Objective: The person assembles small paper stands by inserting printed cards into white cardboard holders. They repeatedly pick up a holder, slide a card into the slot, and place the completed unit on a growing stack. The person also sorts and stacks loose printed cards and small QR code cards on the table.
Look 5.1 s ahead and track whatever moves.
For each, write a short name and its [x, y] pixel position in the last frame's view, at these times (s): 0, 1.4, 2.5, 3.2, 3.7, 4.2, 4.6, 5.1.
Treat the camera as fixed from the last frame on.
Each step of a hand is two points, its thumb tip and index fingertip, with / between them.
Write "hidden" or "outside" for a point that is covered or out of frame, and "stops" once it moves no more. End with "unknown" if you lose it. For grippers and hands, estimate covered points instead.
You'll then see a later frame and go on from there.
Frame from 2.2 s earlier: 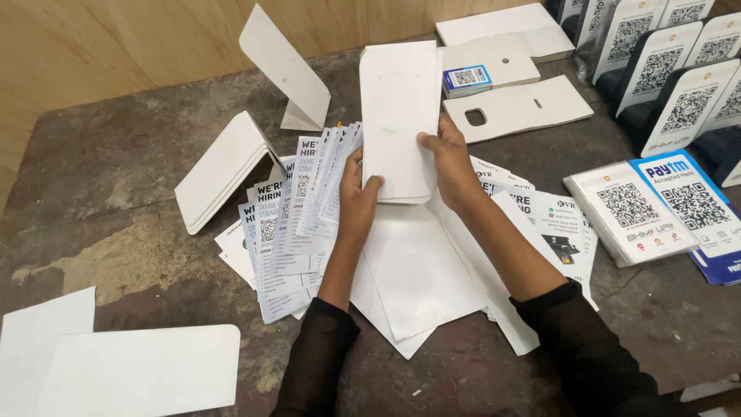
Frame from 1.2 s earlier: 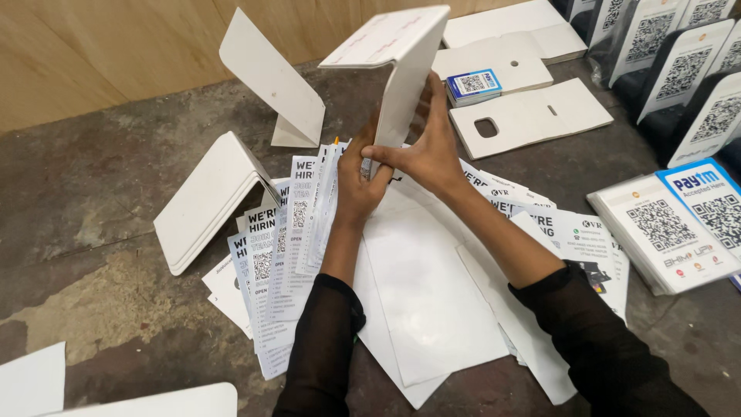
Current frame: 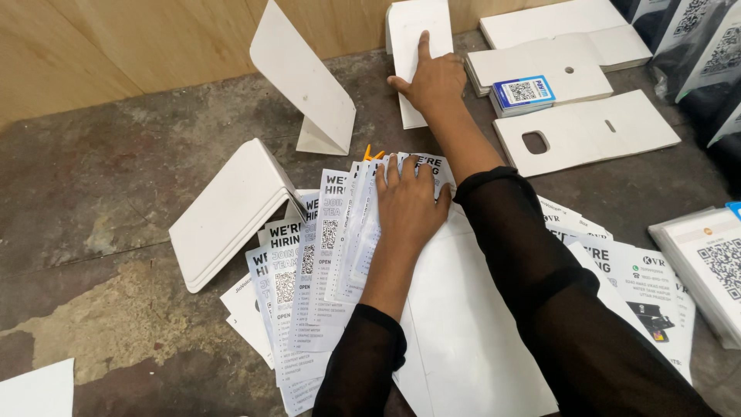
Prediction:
stack of white folded stands: [420, 58] [435, 81] stops
white folded stand: [304, 76] [454, 156] [448, 285] [480, 319] [543, 296] [563, 301] [563, 245] [514, 86]
white folded stand: outside outside outside [436, 276] [485, 258] [504, 251] [518, 210] hidden
left hand: [445, 188]/[425, 173] [429, 223]/[445, 186] outside outside/[518, 411] [600, 409]/[598, 397] [611, 392]/[592, 366] [520, 331]/[486, 265] [445, 219]/[445, 206]
right hand: [392, 84]/[429, 34] [477, 148]/[440, 167] [443, 355]/[470, 262] [441, 406]/[505, 324] [481, 368]/[519, 293] [459, 360]/[562, 330] [485, 333]/[603, 269] [468, 131]/[545, 49]

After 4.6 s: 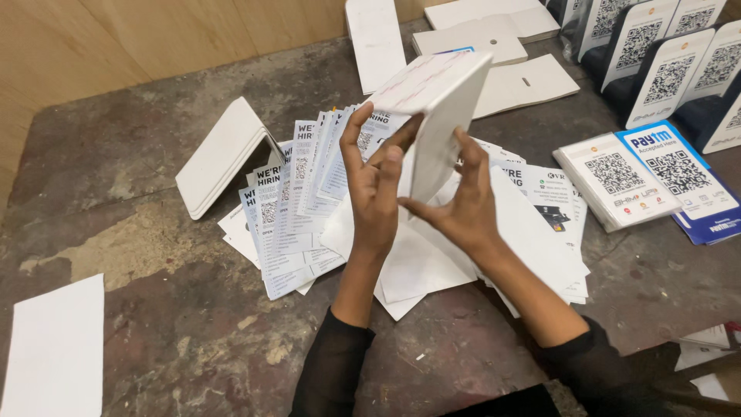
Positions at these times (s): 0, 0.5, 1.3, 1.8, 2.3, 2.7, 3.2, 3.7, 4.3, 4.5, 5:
white folded stand: [446, 122] [429, 33] [376, 32] stops
stack of white folded stands: [221, 156] [221, 156] [221, 156] [221, 156] [221, 156] [221, 156] [218, 145] [230, 149] [330, 133] [359, 137] [376, 134]
left hand: [394, 148]/[373, 111] [383, 139]/[383, 130] [381, 139]/[381, 135] [379, 139]/[380, 136] [371, 144]/[369, 137] [357, 150]/[362, 143] [256, 130]/[224, 121] [256, 166]/[223, 143] [361, 118]/[316, 114] [389, 133]/[345, 108] [399, 144]/[359, 78]
right hand: [403, 203]/[464, 126] [396, 69]/outside [354, 66]/[382, 17] [356, 81]/[374, 33] [374, 108]/[371, 100] [369, 151]/[366, 142] [366, 153]/[362, 150] [366, 156]/[362, 154] [355, 184]/[347, 150] [365, 215]/[364, 130] [377, 217]/[382, 103]

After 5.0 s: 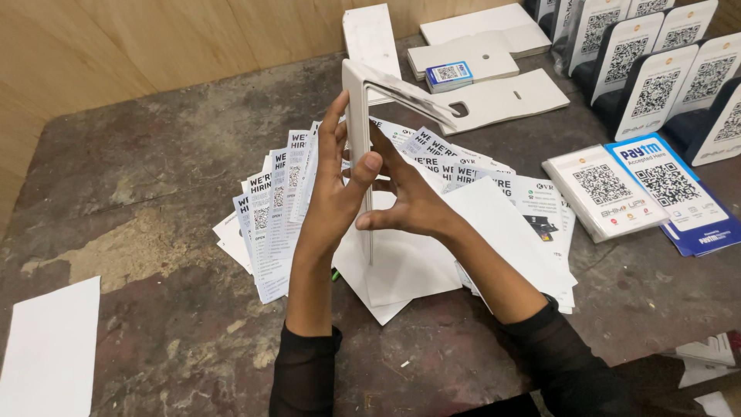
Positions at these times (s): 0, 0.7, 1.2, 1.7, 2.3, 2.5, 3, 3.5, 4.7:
stack of white folded stands: [361, 148] [375, 149] [340, 132] [370, 125] [410, 55] [430, 32] [389, 16] [374, 42] [378, 51]
left hand: [379, 158]/[344, 96] [393, 174]/[361, 109] [387, 154]/[317, 117] [340, 151]/[332, 135] [376, 99]/[363, 77] [385, 110]/[371, 93] [370, 110]/[363, 101] [379, 119]/[367, 108] [382, 126]/[368, 111]
right hand: [360, 227]/[368, 119] [373, 210]/[380, 115] [381, 165]/[374, 145] [384, 149]/[401, 110] [381, 118]/[442, 45] [394, 77]/[437, 9] [367, 47]/outside [354, 76]/[375, 27] [347, 37]/outside

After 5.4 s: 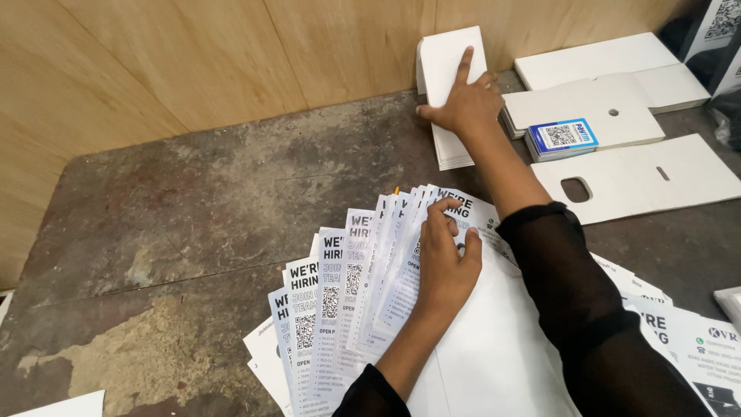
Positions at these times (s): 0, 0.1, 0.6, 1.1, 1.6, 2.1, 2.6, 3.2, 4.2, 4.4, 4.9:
bunch of hiring flyers: [492, 347] [492, 347] [492, 347] [492, 347] [492, 347] [498, 344] [482, 333] [479, 334] [474, 327] [471, 331] [481, 354]
left hand: [473, 233]/[457, 205] [474, 233]/[458, 205] [475, 234]/[465, 228] [473, 235]/[466, 229] [465, 222]/[463, 212] [495, 410]/[494, 382] [455, 413]/[429, 372] [463, 407]/[405, 353] [438, 392]/[404, 364] [438, 394]/[405, 366] outside/[423, 396]
right hand: [421, 116]/[474, 45] [426, 137]/[474, 63] [428, 137]/[468, 68] [423, 136]/[462, 79] [480, 202]/[491, 165] outside/[594, 378] outside/[584, 408] [584, 409]/[597, 405] [565, 400]/[576, 386] [572, 388]/[587, 386] [505, 414]/[498, 376]

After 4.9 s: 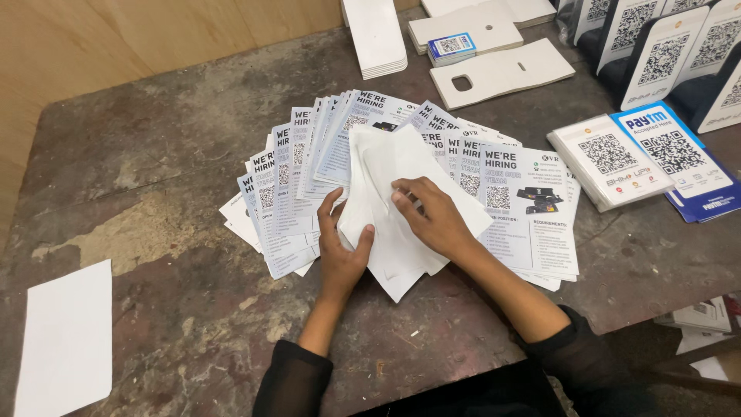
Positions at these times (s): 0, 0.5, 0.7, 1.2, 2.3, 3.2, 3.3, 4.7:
bunch of hiring flyers: [403, 208] [374, 165] [400, 151] [397, 205] [402, 170] [395, 180] [401, 182] [655, 81]
bunch of hiring flyers: [527, 211] [527, 211] [527, 211] [527, 211] [527, 211] [527, 211] [527, 211] [506, 213]
left hand: [374, 228]/[340, 189] [415, 252]/[410, 228] [379, 222]/[326, 193] [357, 213]/[309, 187] [346, 184]/[343, 153] [377, 201]/[340, 183] [383, 204]/[345, 183] [522, 173]/[499, 136]
right hand: [396, 196]/[396, 185] [426, 195]/[416, 180] [432, 181]/[426, 161] [416, 201]/[415, 175] [435, 178]/[431, 164] [434, 184]/[440, 150] [427, 190]/[436, 154] [646, 109]/[663, 98]

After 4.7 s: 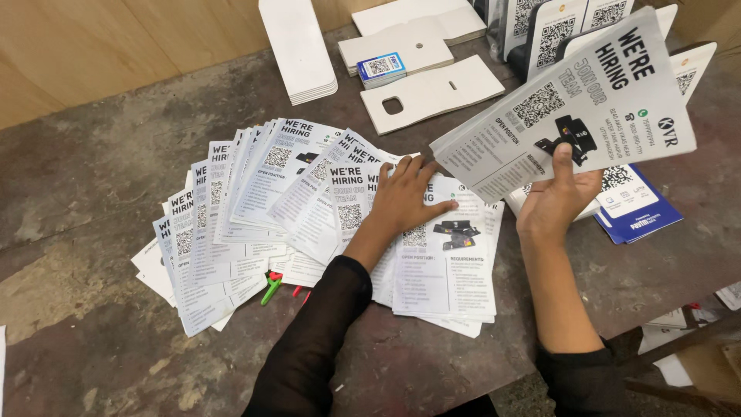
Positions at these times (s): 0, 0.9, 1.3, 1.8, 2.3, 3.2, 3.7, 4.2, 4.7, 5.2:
bunch of hiring flyers: [573, 114] [572, 128] [468, 192] [432, 187] stops
bunch of hiring flyers: [446, 246] [354, 283] [327, 302] [307, 301] [305, 301] [311, 310] [307, 319] [270, 283] [292, 275] [307, 282]
left hand: [455, 207]/[432, 167] [447, 227]/[441, 193] [400, 249]/[392, 222] [438, 261]/[422, 222] [434, 251]/[417, 214] [316, 254]/[279, 228] [290, 286]/[238, 245] [251, 288]/[180, 272] [279, 293]/[245, 283] [291, 301]/[249, 281]
right hand: [562, 148]/[579, 134] [567, 154]/[579, 140] [489, 182]/[509, 145] [451, 171]/[455, 134] [450, 174]/[450, 156] [351, 258]/[352, 230] [328, 297]/[323, 263] [334, 266]/[354, 204] [341, 274]/[343, 243] [345, 279]/[354, 238]

